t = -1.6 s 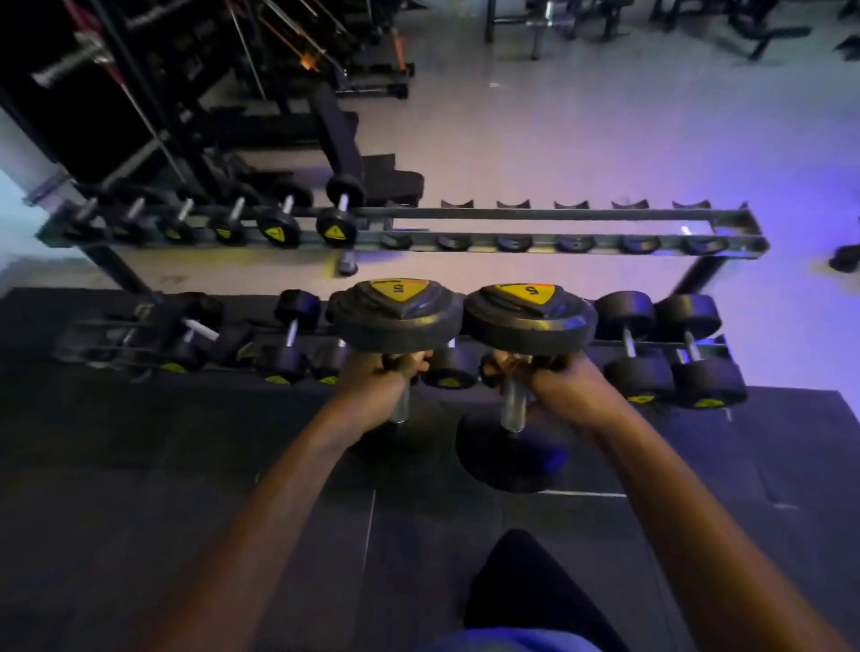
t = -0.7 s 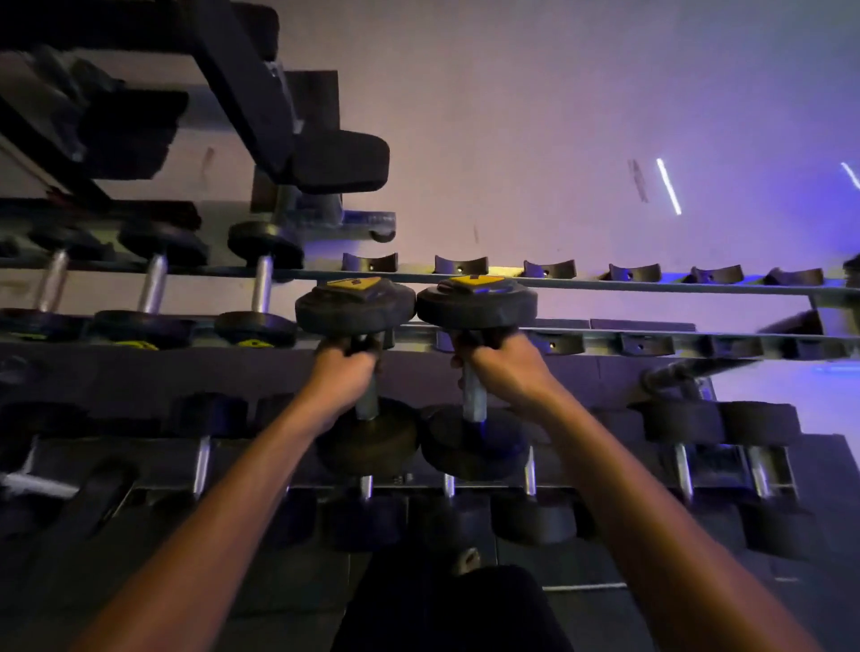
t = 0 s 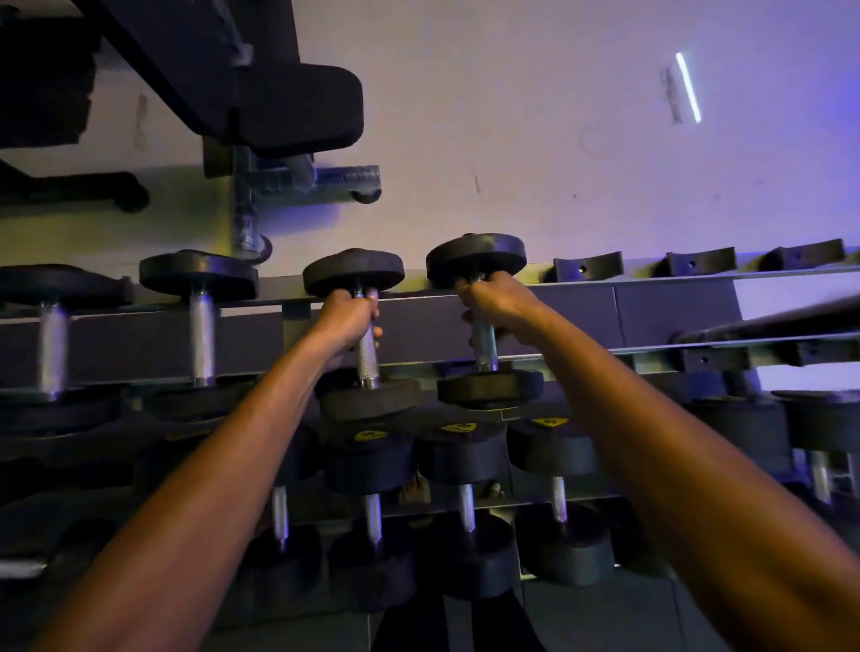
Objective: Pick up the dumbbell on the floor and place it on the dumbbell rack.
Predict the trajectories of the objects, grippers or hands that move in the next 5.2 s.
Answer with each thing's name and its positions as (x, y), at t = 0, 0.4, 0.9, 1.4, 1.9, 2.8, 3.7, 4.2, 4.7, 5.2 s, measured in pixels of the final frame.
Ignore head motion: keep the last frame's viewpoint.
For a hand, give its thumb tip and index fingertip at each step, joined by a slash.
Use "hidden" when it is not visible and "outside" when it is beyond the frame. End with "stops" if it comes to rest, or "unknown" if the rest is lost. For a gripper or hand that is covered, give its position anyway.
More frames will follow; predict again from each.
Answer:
black 5 kg dumbbell: (364, 336) (346, 330) stops
left hand: (374, 296)/(375, 307) (356, 301)/(356, 306) (459, 338)/(461, 338) outside outside outside outside outside outside outside
right hand: (458, 293)/(462, 298) (453, 276)/(464, 298) (531, 352)/(527, 360) outside outside outside outside outside outside outside

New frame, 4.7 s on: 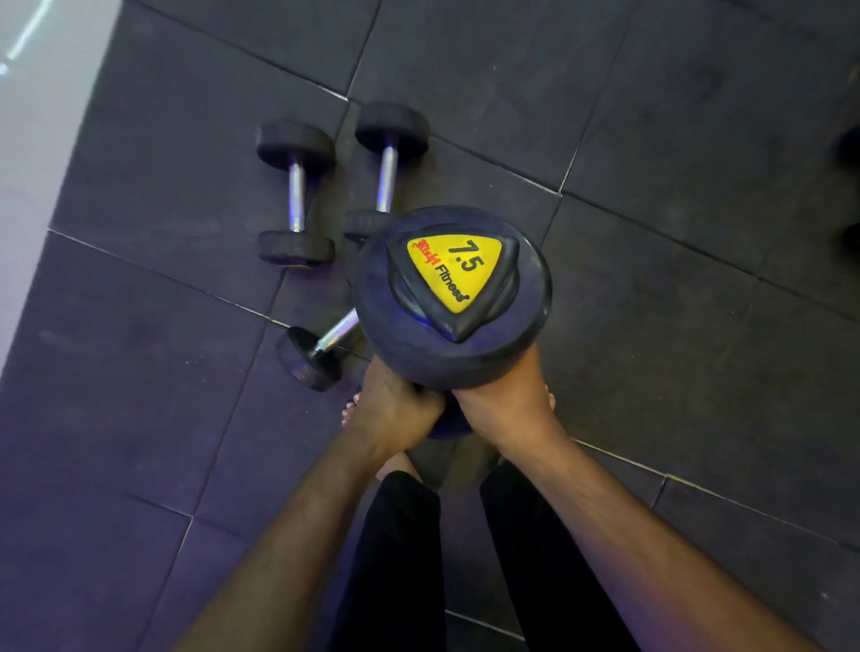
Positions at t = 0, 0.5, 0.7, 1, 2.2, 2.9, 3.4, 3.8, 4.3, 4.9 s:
black 7.5 kg dumbbell: (451, 309) hidden hidden hidden hidden outside outside outside hidden hidden

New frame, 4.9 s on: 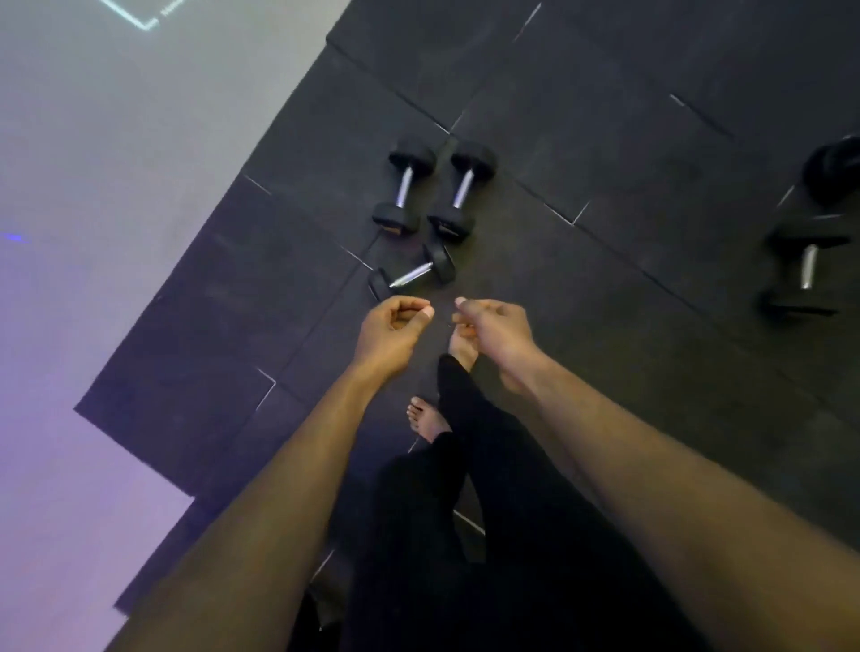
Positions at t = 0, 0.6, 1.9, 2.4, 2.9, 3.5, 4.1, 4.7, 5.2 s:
black 7.5 kg dumbbell: (411, 274) (415, 274) hidden (413, 286) (412, 285) (407, 282) (406, 278) (340, 197) (68, 241)
left hand: (433, 311)/(432, 308) (405, 276)/(400, 273) unknown
right hand: (458, 302)/(454, 313) (414, 258)/(414, 271) unknown

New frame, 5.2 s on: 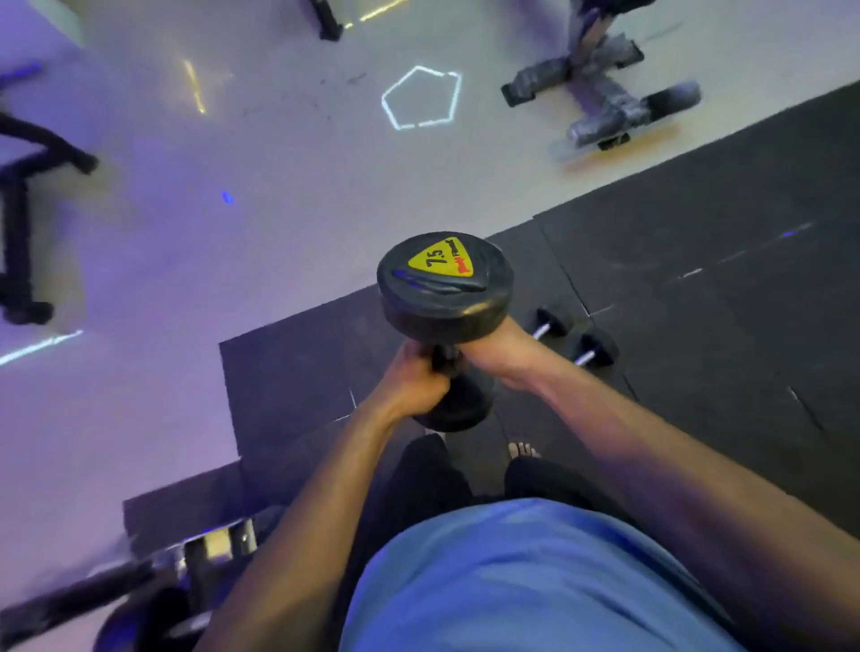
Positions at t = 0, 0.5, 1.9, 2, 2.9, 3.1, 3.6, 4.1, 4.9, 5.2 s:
black 7.5 kg dumbbell: (447, 333) (278, 608) outside outside outside stops
left hand: (451, 365)/(450, 362) (338, 590)/(323, 604) outside outside outside outside outside (526, 380)/(527, 385) (600, 343)/(598, 343) (582, 363)/(573, 360)
right hand: (444, 326)/(424, 318) (258, 649)/outside outside outside outside outside (326, 633)/(323, 644) (551, 404)/(544, 404) (615, 343)/(610, 347) (588, 343)/(585, 350)

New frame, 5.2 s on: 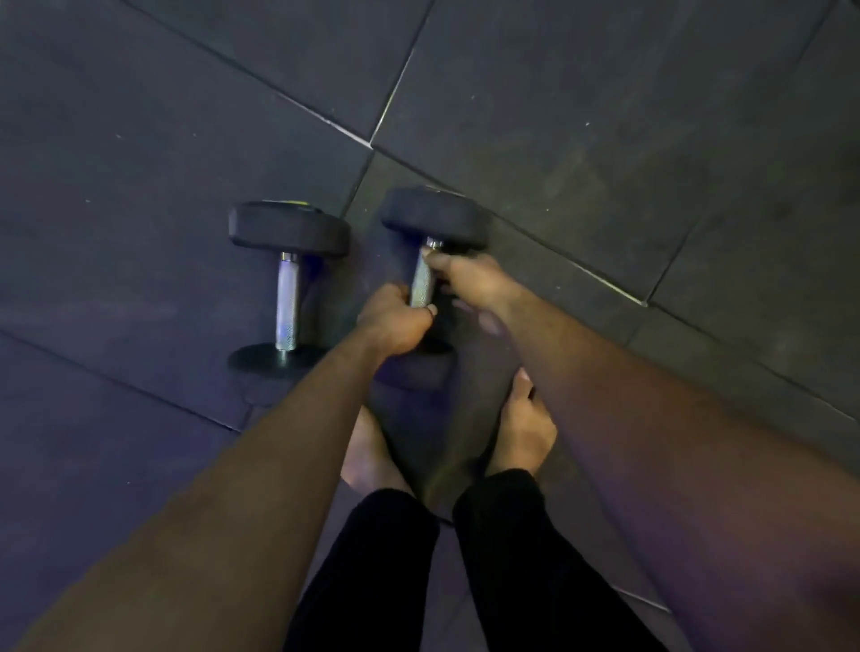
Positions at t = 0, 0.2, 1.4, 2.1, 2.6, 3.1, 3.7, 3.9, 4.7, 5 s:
left hand: (439, 311)/(419, 302) (434, 320)/(425, 319) (420, 338)/(400, 315) unknown
right hand: (421, 252)/(428, 263) (417, 256)/(411, 252) (412, 361)/(421, 314) unknown

